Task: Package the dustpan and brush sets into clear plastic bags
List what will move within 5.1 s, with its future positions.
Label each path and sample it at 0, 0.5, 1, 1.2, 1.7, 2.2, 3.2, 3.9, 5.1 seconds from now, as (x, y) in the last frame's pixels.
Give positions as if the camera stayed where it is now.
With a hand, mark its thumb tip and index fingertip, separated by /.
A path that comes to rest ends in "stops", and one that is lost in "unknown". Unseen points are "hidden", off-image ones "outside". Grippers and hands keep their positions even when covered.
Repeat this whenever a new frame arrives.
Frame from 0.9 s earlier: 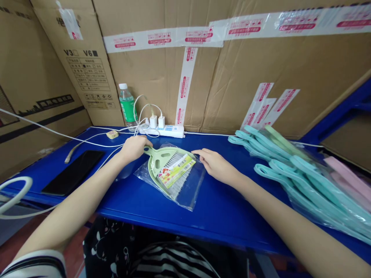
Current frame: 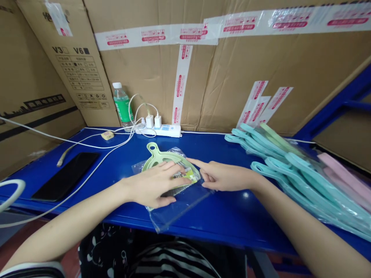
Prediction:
green dustpan and brush set in clear bag: (168, 175) (176, 168) stops
left hand: (175, 200)/(193, 183) (171, 182)/(187, 182) (184, 197)/(188, 182) (185, 200)/(189, 179) (173, 177)/(175, 177) (176, 185)/(176, 177) (166, 171)/(166, 172) (169, 176)/(172, 179) (165, 177)/(166, 174)
right hand: (204, 184)/(181, 159) (206, 190)/(184, 161) (203, 195)/(184, 163) (202, 196)/(183, 164) (194, 180)/(186, 170) (192, 174)/(185, 164) (190, 173)/(185, 165) (186, 172)/(189, 178) (188, 173)/(189, 177)

